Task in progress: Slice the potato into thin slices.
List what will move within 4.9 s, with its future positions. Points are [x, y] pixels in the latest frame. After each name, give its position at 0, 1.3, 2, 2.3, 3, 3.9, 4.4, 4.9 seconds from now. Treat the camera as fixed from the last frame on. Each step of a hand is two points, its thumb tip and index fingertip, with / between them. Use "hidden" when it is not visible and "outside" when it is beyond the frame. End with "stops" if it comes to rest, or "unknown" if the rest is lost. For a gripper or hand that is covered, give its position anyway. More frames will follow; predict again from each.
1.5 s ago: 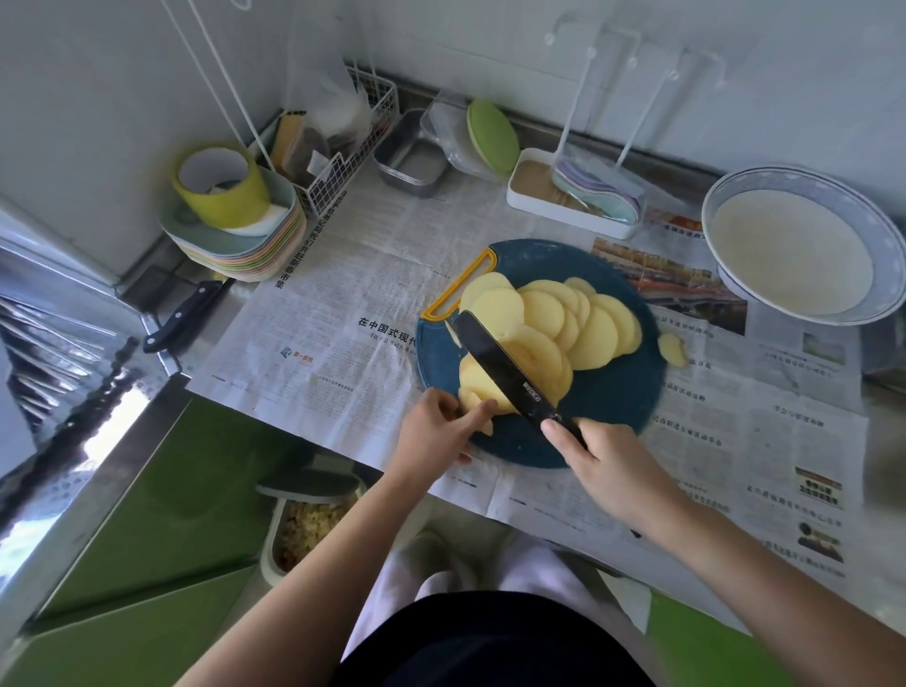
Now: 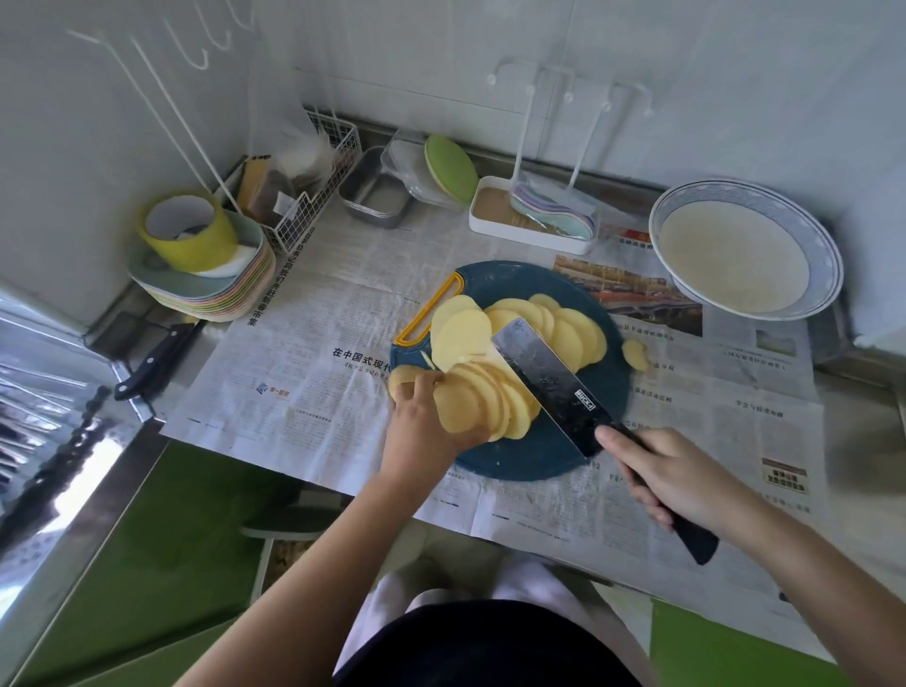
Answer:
black kitchen knife: [587, 422] [524, 421] [526, 400] [530, 385] [517, 400] [485, 457] stops
rounded potato end piece: [408, 382] [408, 382] [408, 382] [407, 382] [403, 384] [415, 420] [428, 426] [428, 425]
left hand: [490, 432]/[444, 375] [486, 433]/[446, 380] [462, 420]/[439, 404] [420, 388]/[410, 348] [410, 402]/[404, 361] [415, 424]/[428, 453] [445, 427]/[448, 452] [432, 427]/[438, 452]
right hand: [594, 437]/[628, 481] [536, 427]/[559, 479] [538, 402]/[555, 454] [540, 387]/[558, 440] [530, 405]/[548, 456] [491, 470]/[530, 506] [509, 475]/[538, 505] [509, 488]/[522, 512]

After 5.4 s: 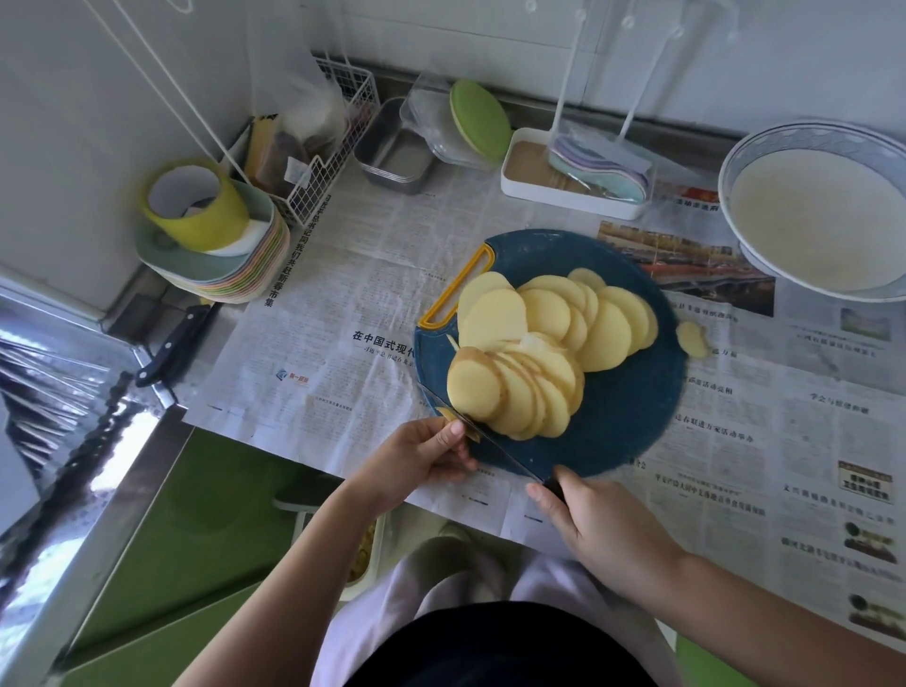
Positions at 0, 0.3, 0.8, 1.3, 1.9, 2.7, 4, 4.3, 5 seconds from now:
black kitchen knife: [510, 459] [504, 451] [490, 441] [473, 429] [483, 446] [495, 430] [549, 407] [637, 366] [678, 386]
rounded potato end piece: [456, 422] [454, 419] [453, 420] [454, 422] [465, 430] [416, 399] [410, 376] [424, 362] [475, 375]
left hand: [463, 423]/[463, 454] [462, 423]/[460, 452] [461, 422]/[460, 452] [467, 425]/[465, 455] [458, 405]/[475, 450] [423, 392]/[423, 403] [430, 376]/[417, 378] [441, 381]/[427, 359] [514, 421]/[458, 337]
right hand: [540, 496]/[558, 508] [519, 482]/[558, 505] [500, 468]/[544, 493] [479, 444]/[508, 471] [488, 468]/[530, 474] [519, 473]/[550, 455] [586, 442]/[607, 424] [661, 417]/[699, 430] [667, 424]/[693, 467]

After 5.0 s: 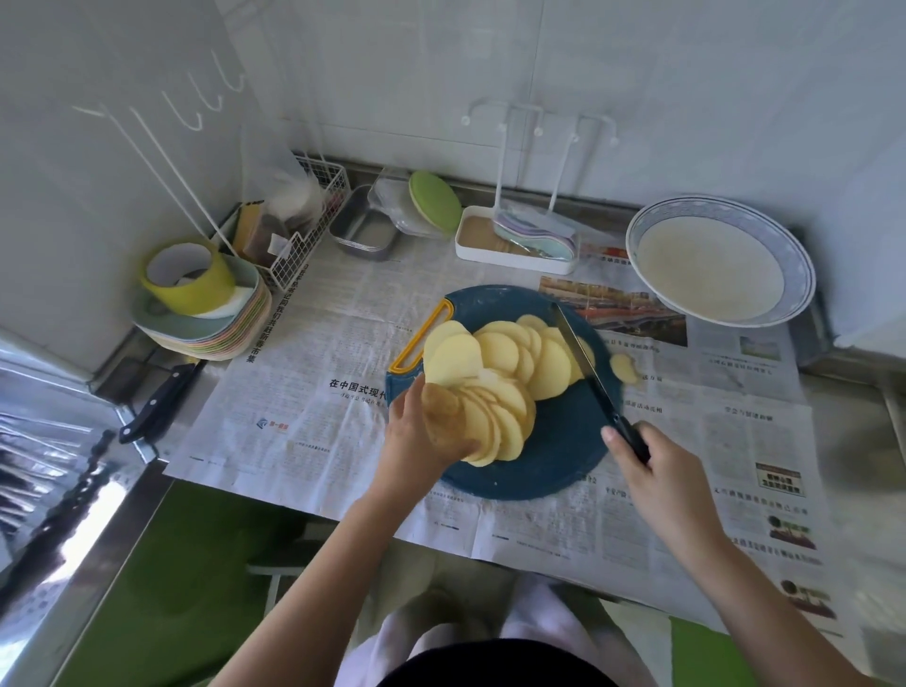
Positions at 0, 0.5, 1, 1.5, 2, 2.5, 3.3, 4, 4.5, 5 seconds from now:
black kitchen knife: [606, 401] [699, 373] [712, 359] [652, 336] [619, 341] [617, 333] [621, 323] [620, 349] [617, 367] [626, 372]
rounded potato end piece: [440, 408] [434, 407] [434, 407] [428, 410] [422, 414] [420, 384] [515, 298] stops
left hand: [476, 445]/[423, 376] [587, 372]/[592, 339] [622, 312]/[610, 323] [498, 293]/[471, 280] [442, 419]/[413, 400] [444, 394]/[420, 366] [478, 303]/[448, 288] [485, 426]/[425, 397] [496, 431]/[431, 399] [508, 427]/[446, 386]
right hand: [601, 433]/[625, 469] [695, 400]/[713, 440] [714, 381]/[728, 413] [652, 358]/[674, 384] [622, 366]/[645, 393] [618, 357]/[642, 385] [627, 349]/[645, 377] [622, 374]/[643, 404] [619, 392]/[641, 421] [629, 395]/[654, 426]

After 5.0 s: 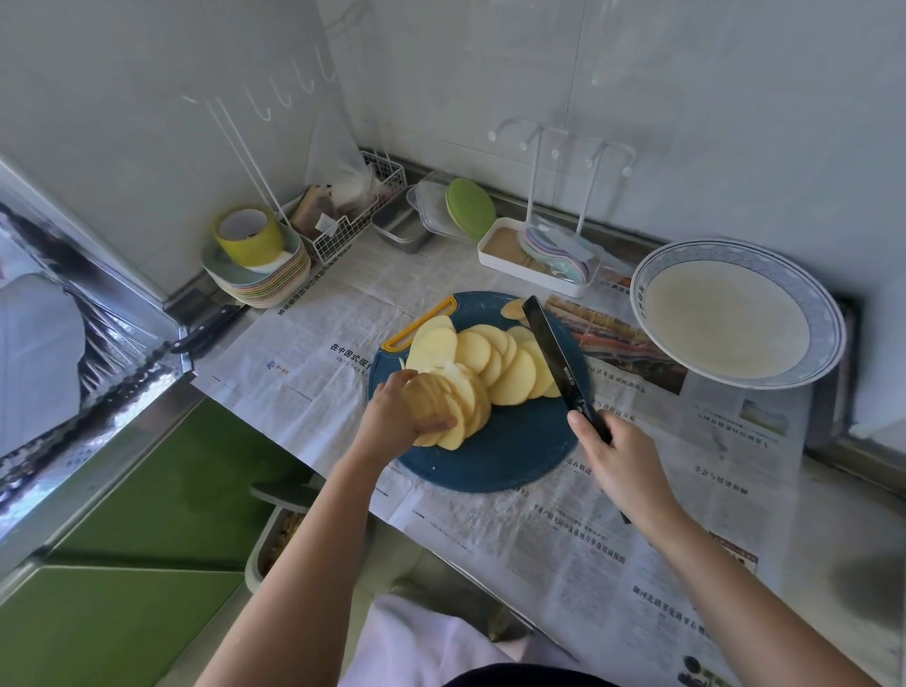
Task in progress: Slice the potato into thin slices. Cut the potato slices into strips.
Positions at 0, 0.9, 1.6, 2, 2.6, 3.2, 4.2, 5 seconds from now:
black kitchen knife: [572, 394] [578, 394] [627, 397] [648, 404] [641, 394] [631, 396] [614, 426] [601, 428]
stack of potato slices: [425, 404] [415, 399] [545, 437] [542, 449] [539, 440] [539, 440] [544, 400] [543, 396]
fanned row of potato slices: [505, 363] [505, 363] [505, 363] [505, 363] [484, 350] [453, 343] [467, 347] [467, 347]
left hand: [455, 419]/[416, 370] [450, 415]/[402, 364] [545, 474]/[574, 391] [586, 437]/[598, 402] [548, 367]/[552, 342] [532, 344]/[522, 315] [560, 396]/[520, 362] [560, 426]/[519, 354]
right hand: [568, 417]/[586, 454] [576, 421]/[592, 455] [620, 419]/[633, 457] [640, 428]/[647, 467] [636, 422]/[647, 456] [625, 419]/[634, 456] [610, 447]/[621, 482] [598, 448]/[605, 483]

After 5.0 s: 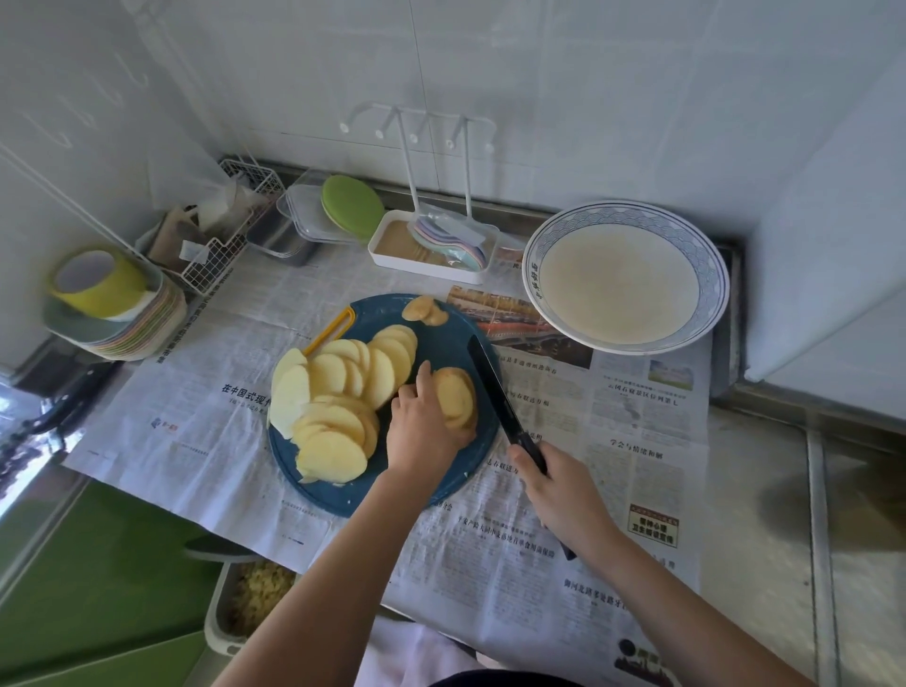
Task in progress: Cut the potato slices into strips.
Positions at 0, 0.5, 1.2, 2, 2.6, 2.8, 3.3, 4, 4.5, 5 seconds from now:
black kitchen knife: [510, 425] [511, 424] [519, 423] [529, 422] [540, 412] [534, 420] [505, 428] [503, 429] [492, 427] [493, 420]
stack of potato slices: [450, 401] [447, 388] [446, 383] [461, 391] [466, 409] [412, 399] [450, 394] stops
left hand: [474, 427]/[420, 360] [464, 407]/[431, 347] [456, 398]/[430, 347] [470, 425]/[454, 366] [493, 424]/[438, 387] [441, 415]/[387, 387] [473, 417]/[411, 373] [478, 394]/[432, 366] [464, 398]/[443, 372] [466, 400]/[448, 370]
right hand: [508, 448]/[521, 481] [512, 446]/[523, 479] [519, 448]/[529, 480] [526, 442]/[537, 476] [535, 431]/[545, 468] [531, 442]/[542, 478] [502, 448]/[514, 480] [497, 446]/[510, 479] [500, 451]/[502, 482] [497, 436]/[503, 480]

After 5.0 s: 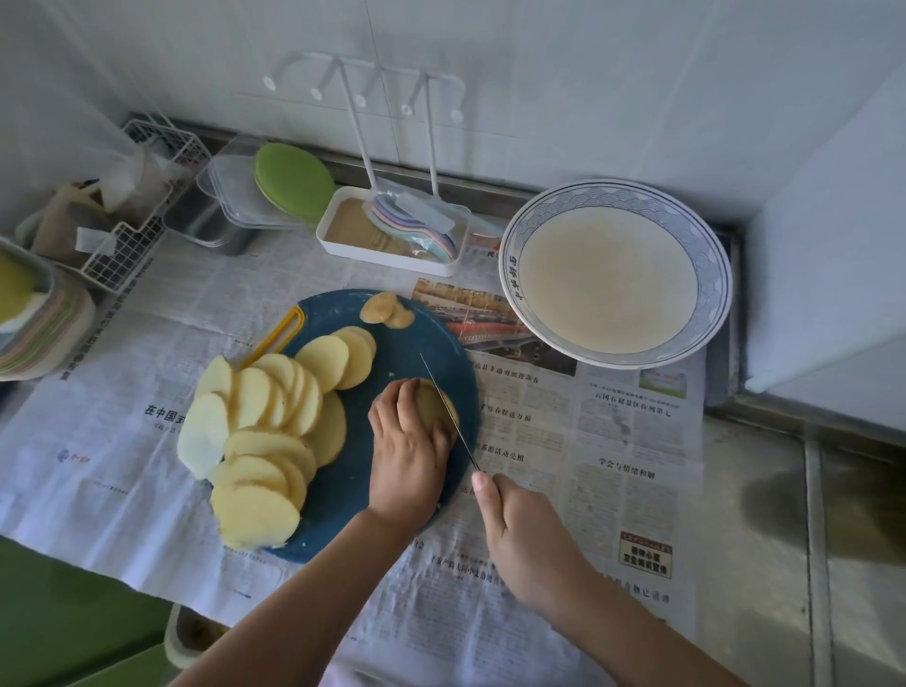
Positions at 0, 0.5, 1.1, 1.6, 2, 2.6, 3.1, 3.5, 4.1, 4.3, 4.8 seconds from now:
black kitchen knife: [469, 452] [480, 442] [470, 455] [464, 448] [468, 442] [481, 456] [470, 462] [463, 453] [451, 446] [452, 450] [440, 426]
right hand: [474, 471]/[482, 523] [491, 438]/[496, 494] [484, 469]/[503, 529] [471, 466]/[478, 523] [475, 439]/[490, 498] [492, 459]/[495, 518] [483, 466]/[491, 528] [475, 453]/[486, 518] [458, 449]/[469, 514] [457, 446]/[468, 511] [447, 423]/[450, 488]

